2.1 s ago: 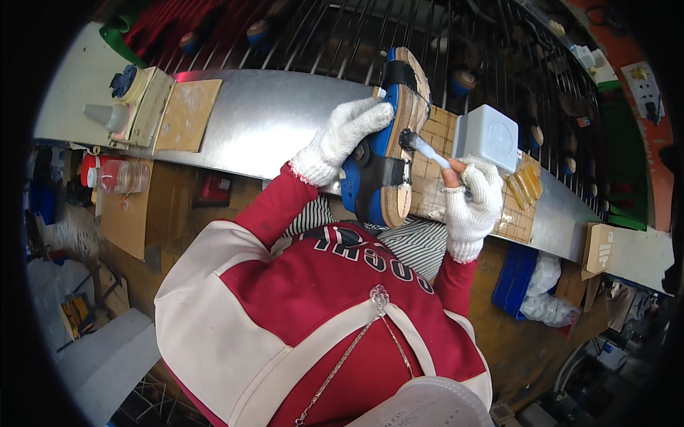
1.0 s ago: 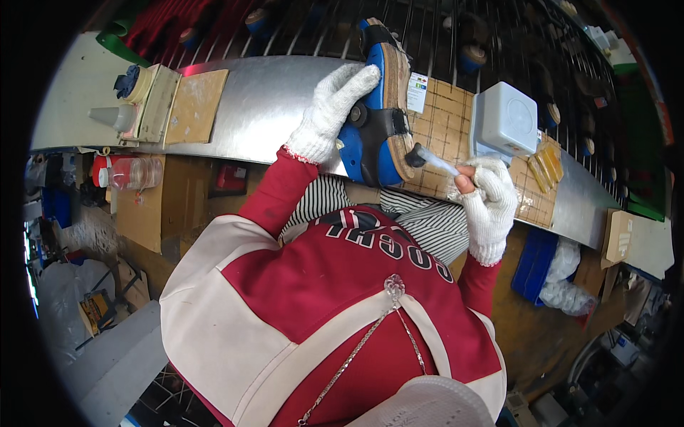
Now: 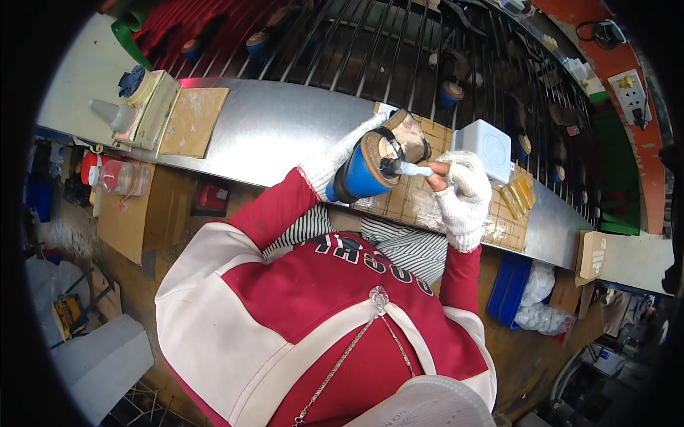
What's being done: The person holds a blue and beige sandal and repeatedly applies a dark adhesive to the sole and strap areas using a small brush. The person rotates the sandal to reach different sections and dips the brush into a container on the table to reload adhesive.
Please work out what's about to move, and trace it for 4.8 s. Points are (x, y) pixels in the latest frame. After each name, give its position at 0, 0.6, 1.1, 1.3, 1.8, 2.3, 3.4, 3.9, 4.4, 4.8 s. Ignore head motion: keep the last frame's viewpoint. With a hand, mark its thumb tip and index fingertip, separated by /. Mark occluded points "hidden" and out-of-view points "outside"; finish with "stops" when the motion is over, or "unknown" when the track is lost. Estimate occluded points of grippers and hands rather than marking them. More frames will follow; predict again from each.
black-strapped beige sandal on a blue last: (379, 158) (371, 182) (358, 132) (346, 86) (336, 51) (338, 45) stops
small white-handled glue brush: (413, 169) (423, 177) (428, 160) (495, 176) (539, 191) (574, 142) (571, 112) (432, 155) (479, 214) (479, 207)
tan wedge sandal with grey straps: (563, 115) (563, 115) (563, 115) (563, 115) (563, 115) (563, 115) (550, 98) (365, 134) (363, 142) (361, 141)
left hand: (400, 156)/(416, 136) (376, 162)/(399, 180) (375, 125)/(384, 135) (335, 81)/(360, 97) (320, 56)/(330, 63) (363, 94)/(346, 75) (409, 133)/(415, 105) (387, 199)/(401, 158) (377, 165)/(368, 153) (369, 152)/(361, 146)
right hand: (424, 181)/(431, 167) (439, 189)/(445, 179) (442, 183)/(445, 178) (493, 191)/(478, 184) (532, 204)/(518, 205) (564, 134)/(562, 133) (562, 105)/(558, 102) (411, 174)/(416, 166) (484, 233)/(489, 232) (486, 230)/(487, 229)

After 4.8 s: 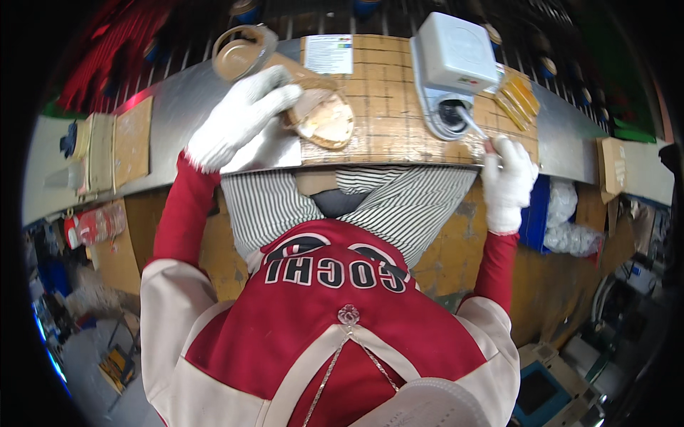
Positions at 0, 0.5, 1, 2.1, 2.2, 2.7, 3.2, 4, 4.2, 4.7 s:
small white-handled glue brush: (471, 123) (373, 121) (345, 123) (345, 128) (347, 141) (337, 138) (357, 134) (357, 141) (377, 119) (341, 141)
tan wedge sandal with grey straps: (285, 85) (298, 80) (302, 85) (306, 91) (307, 89) (306, 95) (306, 95) (280, 94) stops
left hand: (296, 94)/(293, 91) (313, 77)/(309, 67) (317, 81)/(314, 76) (305, 71)/(331, 57) (309, 76)/(331, 63) (299, 77)/(319, 75) (305, 88)/(323, 80) (285, 104)/(292, 100) (285, 103)/(289, 101) (280, 107)/(285, 105)
right hand: (487, 150)/(489, 149) (407, 137)/(406, 128) (380, 129)/(382, 127) (377, 125)/(380, 123) (372, 129)/(373, 127) (378, 132)/(374, 126) (394, 139)/(398, 140) (393, 160)/(396, 157) (397, 153)/(400, 144) (357, 178)/(362, 164)

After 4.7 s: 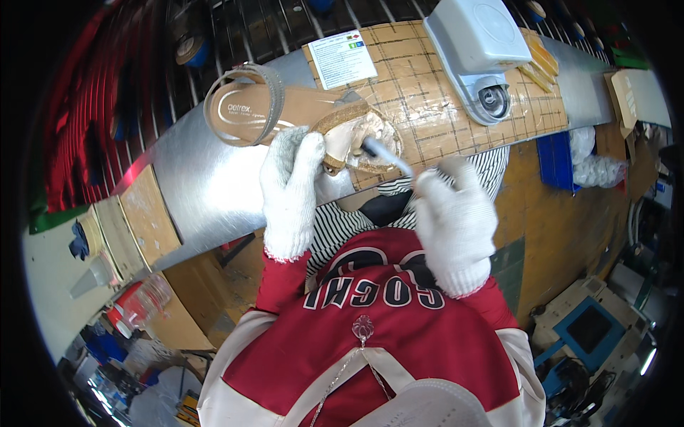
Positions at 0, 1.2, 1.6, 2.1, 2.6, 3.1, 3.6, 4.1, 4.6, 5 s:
small white-handled glue brush: (388, 157) (410, 117) (382, 146) (518, 130) (459, 91) (391, 85) (385, 71) (515, 118) (499, 113) (465, 100)
tan wedge sandal with grey straps: (306, 117) (304, 118) (304, 114) (316, 104) (291, 82) (257, 98) (216, 107) (211, 127) (236, 73) (309, 74)
left hand: (311, 140)/(310, 131) (316, 134)/(307, 124) (324, 124)/(319, 116) (381, 99)/(351, 92) (243, 108)/(232, 91) (186, 123)/(233, 87) (172, 195)/(222, 91) (183, 136)/(202, 109) (219, 103)/(226, 69) (305, 102)/(287, 86)
right hand: (417, 193)/(419, 177) (441, 151)/(443, 143) (421, 164)/(416, 154) (519, 160)/(522, 152) (445, 121)/(431, 104) (315, 121)/(316, 106) (352, 112)/(352, 75) (529, 143)/(535, 142) (520, 139)/(523, 135) (480, 128)/(481, 115)

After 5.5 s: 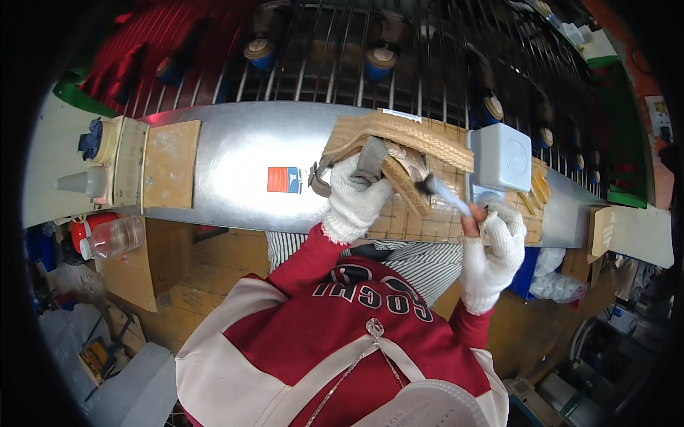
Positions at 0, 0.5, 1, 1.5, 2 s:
small white-handled glue brush: (448, 195) (453, 200) (461, 208) (455, 203) (459, 218)
tan wedge sandal with grey straps: (390, 153) (401, 163) (401, 162) stops
left hand: (398, 176)/(397, 159) (403, 192)/(411, 178) (405, 196)/(417, 180) (418, 196)/(415, 187) (418, 196)/(414, 188)
right hand: (461, 218)/(473, 212) (474, 228)/(482, 228) (474, 232)/(485, 228) (465, 223)/(471, 222) (456, 230)/(468, 223)

